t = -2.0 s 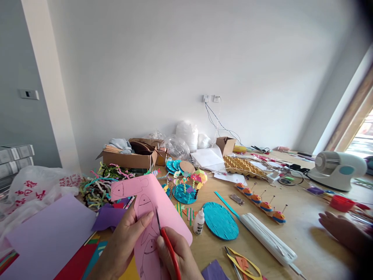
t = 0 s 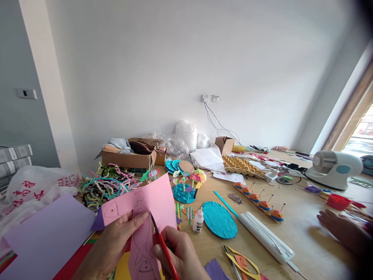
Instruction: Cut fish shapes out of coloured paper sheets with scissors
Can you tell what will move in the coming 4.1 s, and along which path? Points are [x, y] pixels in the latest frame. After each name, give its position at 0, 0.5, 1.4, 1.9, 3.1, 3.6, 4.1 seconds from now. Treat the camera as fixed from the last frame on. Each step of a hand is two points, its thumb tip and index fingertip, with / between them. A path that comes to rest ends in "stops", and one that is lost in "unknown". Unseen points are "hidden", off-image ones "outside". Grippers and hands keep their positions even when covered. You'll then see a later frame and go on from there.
red-handled scissors: [163, 243] [165, 241] [169, 237] [166, 239] hidden [172, 236] [188, 236]
large pink paper sheet: [154, 210] [153, 211] [165, 211] hidden [172, 212] [184, 219] [201, 229]
left hand: [150, 211]/[154, 211] [154, 215]/[158, 214] [163, 218]/[161, 207] unknown

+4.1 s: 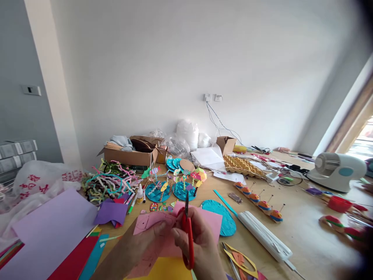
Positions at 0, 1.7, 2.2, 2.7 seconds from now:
red-handled scissors: [188, 230] [252, 222] [234, 217] [237, 213]
large pink paper sheet: [201, 224] [193, 186] [175, 197] [179, 196]
pink paper strip with fish outlines: [150, 233] outside [220, 277] [226, 269]
left hand: [170, 219]/[177, 224] [227, 253]/[228, 251] unknown
right hand: [172, 227]/[176, 227] [227, 212]/[236, 210] [213, 212]/[219, 208] [215, 208]/[223, 204]

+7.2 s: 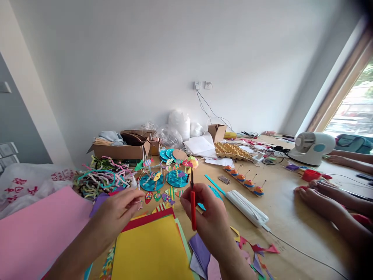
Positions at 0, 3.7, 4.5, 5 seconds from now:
red-handled scissors: [193, 202] [198, 197] [157, 230] [158, 231]
large yellow paper sheet: [149, 250] [125, 162] [133, 162] [137, 163]
left hand: [139, 206]/[145, 208] [113, 178]/[111, 189] [120, 179]/[115, 193] [125, 181]/[117, 196]
right hand: [183, 198]/[186, 200] [184, 193]/[189, 200] [153, 229]/[152, 234] [152, 227]/[156, 234]

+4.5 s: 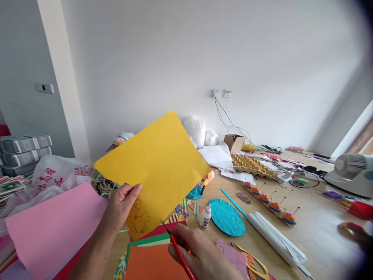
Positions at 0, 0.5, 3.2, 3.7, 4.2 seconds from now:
large yellow paper sheet: [154, 168] [158, 169] hidden hidden [170, 198]
right hand: [172, 247]/[170, 252] [171, 245]/[175, 254] [178, 245]/[182, 256] [181, 258]/[185, 265] [179, 249]/[181, 258]

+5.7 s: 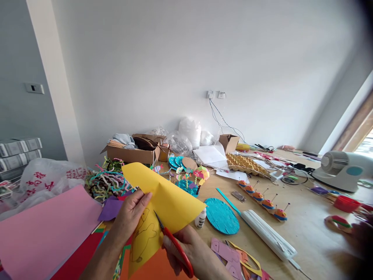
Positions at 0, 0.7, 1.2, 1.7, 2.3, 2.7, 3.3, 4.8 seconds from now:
large yellow paper sheet: [163, 202] [164, 203] [163, 204] [166, 204] [168, 213] [170, 211] [171, 213] [158, 215]
left hand: [152, 193]/[149, 205] [156, 195]/[151, 208] [153, 193]/[145, 207] [153, 194]/[146, 208] [156, 195]/[145, 208] [156, 195]/[146, 208] [157, 195]/[147, 207] [153, 201]/[154, 192]
right hand: [157, 237]/[168, 256] [158, 238]/[164, 245] [157, 238]/[163, 246] [156, 237]/[164, 244] [152, 234]/[163, 243] [152, 234]/[165, 252] [152, 232]/[163, 249] [171, 229]/[160, 244]

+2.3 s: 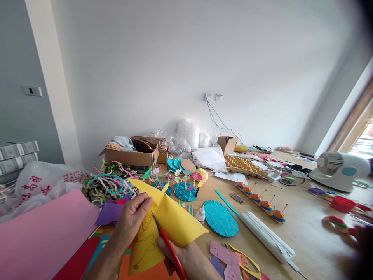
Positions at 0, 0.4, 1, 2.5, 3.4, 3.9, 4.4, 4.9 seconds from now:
red-handled scissors: [168, 243] [167, 242] [166, 242] [178, 242] [176, 242] [174, 244] [171, 242] [209, 243]
large yellow paper sheet: [166, 215] [168, 214] [169, 215] [156, 218] [159, 222] [159, 223] [157, 223] [151, 217]
yellow paper piece with fish outlines: hidden hidden hidden [146, 240] [151, 246] [151, 248] [148, 250] [197, 268]
left hand: [154, 198]/[143, 211] [154, 198]/[144, 211] [155, 197]/[145, 210] [151, 204]/[152, 195] [156, 212]/[158, 198] [154, 215]/[159, 202] [156, 217]/[154, 213] [145, 199]/[143, 207]
right hand: [150, 237]/[161, 247] [150, 238]/[163, 256] [150, 236]/[161, 253] [169, 232]/[158, 248] [165, 232]/[154, 250] [162, 234]/[162, 252] [158, 247]/[167, 250] [208, 248]/[207, 247]

